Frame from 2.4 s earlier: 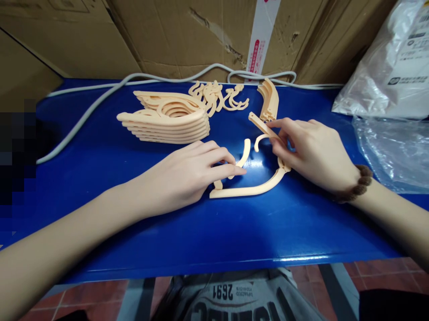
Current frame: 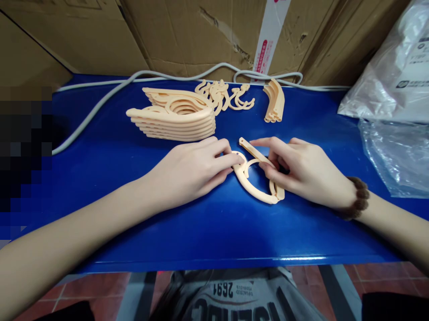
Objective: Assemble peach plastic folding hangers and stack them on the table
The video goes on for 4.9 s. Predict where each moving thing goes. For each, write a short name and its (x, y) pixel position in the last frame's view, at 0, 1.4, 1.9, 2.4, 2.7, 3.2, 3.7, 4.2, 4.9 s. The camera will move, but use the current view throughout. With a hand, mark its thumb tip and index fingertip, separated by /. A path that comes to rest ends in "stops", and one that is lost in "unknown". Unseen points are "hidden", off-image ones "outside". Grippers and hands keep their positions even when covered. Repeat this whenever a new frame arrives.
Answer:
peach folding hanger: (255, 176) (229, 168) (228, 169) (228, 169) (228, 170) (233, 171) (244, 178) (245, 177) (249, 168)
small peach hanger end piece: hidden hidden hidden hidden hidden (267, 89) (328, 98) (280, 155) (274, 157)
left hand: (230, 167)/(241, 162) (227, 152)/(232, 149) (223, 149)/(231, 150) (221, 149)/(231, 150) (221, 150)/(232, 150) (229, 153)/(248, 142) (266, 185)/(259, 162) (255, 183)/(250, 175) (256, 174)/(248, 170)
right hand: (264, 163)/(250, 145) (261, 169)/(260, 161) (237, 90)/(237, 83) (226, 79)/(227, 83) (222, 75)/(227, 82) (290, 79)/(291, 72) (348, 57)/(330, 95) (268, 161)/(260, 144) (275, 160)/(281, 171)

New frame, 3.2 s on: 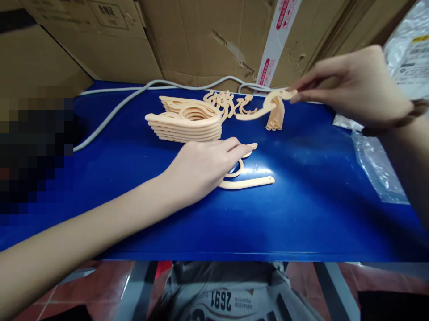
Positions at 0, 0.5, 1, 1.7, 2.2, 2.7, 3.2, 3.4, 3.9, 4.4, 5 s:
peach folding hanger: (236, 173) (246, 180) (247, 178) (251, 171) (252, 171) (254, 168) (255, 168) (255, 169) (255, 165) (254, 167) (255, 169)
small peach hanger end piece: (268, 103) (319, 113) (278, 160) (273, 162) (280, 165) (281, 163) (280, 164) (277, 166) (281, 162) (277, 165) (277, 169)
left hand: (233, 156)/(250, 147) (265, 186)/(260, 165) (256, 184)/(252, 178) (257, 176)/(250, 173) (257, 174)/(252, 170) (259, 172)/(258, 164) (257, 172)/(257, 167) (256, 172)/(259, 165) (257, 170)/(255, 164) (256, 171)/(256, 166) (256, 173)/(255, 168)
right hand: (288, 95)/(289, 89) (334, 82)/(320, 111) (268, 165)/(261, 150) (274, 164)/(280, 174) (269, 171)/(271, 176) (271, 170)/(270, 172) (273, 171)/(269, 165) (272, 170)/(268, 162) (268, 164)/(274, 173) (271, 169)/(272, 166) (269, 169)/(273, 162)

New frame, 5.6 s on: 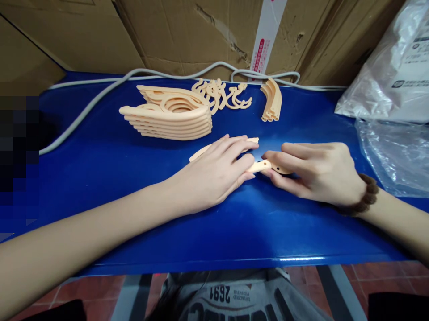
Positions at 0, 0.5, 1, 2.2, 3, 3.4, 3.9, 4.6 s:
peach folding hanger: (251, 168) (251, 174) (238, 182) (238, 177) (235, 171) (239, 164) (237, 170) (253, 167)
small peach hanger end piece: (280, 169) (282, 178) (288, 206) (271, 179) (261, 170) (256, 165) (251, 174) (239, 169)
left hand: (251, 173)/(249, 168) (253, 181)/(248, 178) (240, 160)/(251, 153) (240, 157)/(244, 142) (239, 157)/(247, 149) (236, 152)/(250, 148) (224, 153)/(246, 153) (251, 188)/(252, 143)
right hand: (267, 170)/(271, 164) (267, 178)/(273, 176) (267, 238)/(282, 203) (255, 217)/(271, 179) (259, 191)/(243, 183) (260, 173)/(250, 159) (263, 168)/(254, 154) (257, 204)/(247, 138)

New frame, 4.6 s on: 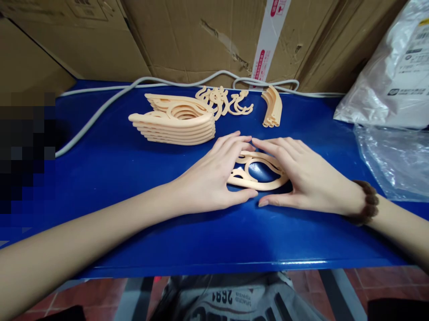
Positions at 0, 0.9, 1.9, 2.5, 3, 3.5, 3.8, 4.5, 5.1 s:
peach folding hanger: (255, 171) (255, 155) (225, 97) (175, 99) (175, 103) stops
left hand: (253, 192)/(254, 148) (254, 178)/(260, 135) (227, 135)/(226, 62) (165, 112)/(171, 81) (172, 119)/(175, 85) (173, 119)/(177, 89) (173, 120)/(178, 91) (173, 121)/(177, 92) (174, 120)/(175, 89)
right hand: (259, 208)/(249, 144) (275, 150)/(272, 157) (286, 142)/(272, 152) (264, 181)/(254, 165) (264, 181)/(253, 165) unknown

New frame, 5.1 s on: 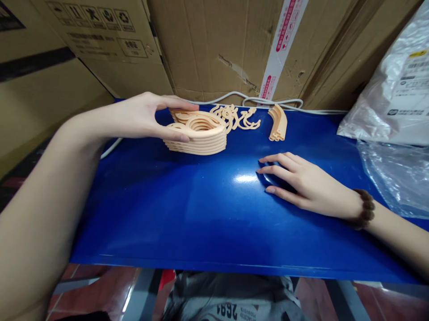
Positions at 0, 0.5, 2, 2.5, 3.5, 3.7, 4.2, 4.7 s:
curved peach hanger arm: hidden hidden (283, 123) (282, 123) (289, 127) (273, 157) (266, 184) (237, 183)
left hand: (194, 136)/(195, 110) (192, 140)/(194, 106) (250, 188)/(254, 162) (250, 188)/(254, 163) (251, 184)/(258, 161) (248, 172)/(260, 151) (250, 170)/(252, 170) (258, 157)/(265, 169)
right hand: (268, 189)/(258, 174) (268, 190)/(257, 175) (267, 186)/(258, 172) (280, 140)/(282, 140) (291, 137)/(285, 115) (278, 168)/(269, 146) (268, 194)/(260, 174) (255, 116)/(255, 114)

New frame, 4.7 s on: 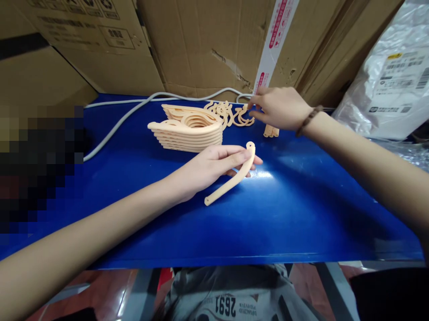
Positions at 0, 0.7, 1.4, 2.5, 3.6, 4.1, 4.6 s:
curved peach hanger arm: (236, 179) (242, 164) (241, 162) (243, 168) (247, 170) (245, 172) (243, 173)
peach hanger hook: hidden hidden (257, 105) (266, 145) (266, 147) stops
left hand: (255, 153)/(262, 165) (250, 162)/(242, 176) (249, 160)/(237, 174) (239, 173)/(233, 175) (247, 173)/(242, 176) (242, 172)/(240, 173) (240, 175)/(235, 173)
right hand: (250, 113)/(249, 111) (236, 105)/(243, 113) (251, 115)/(251, 115) (259, 155)/(256, 135) (263, 157)/(254, 130) (260, 159)/(258, 134) (257, 161)/(261, 132)

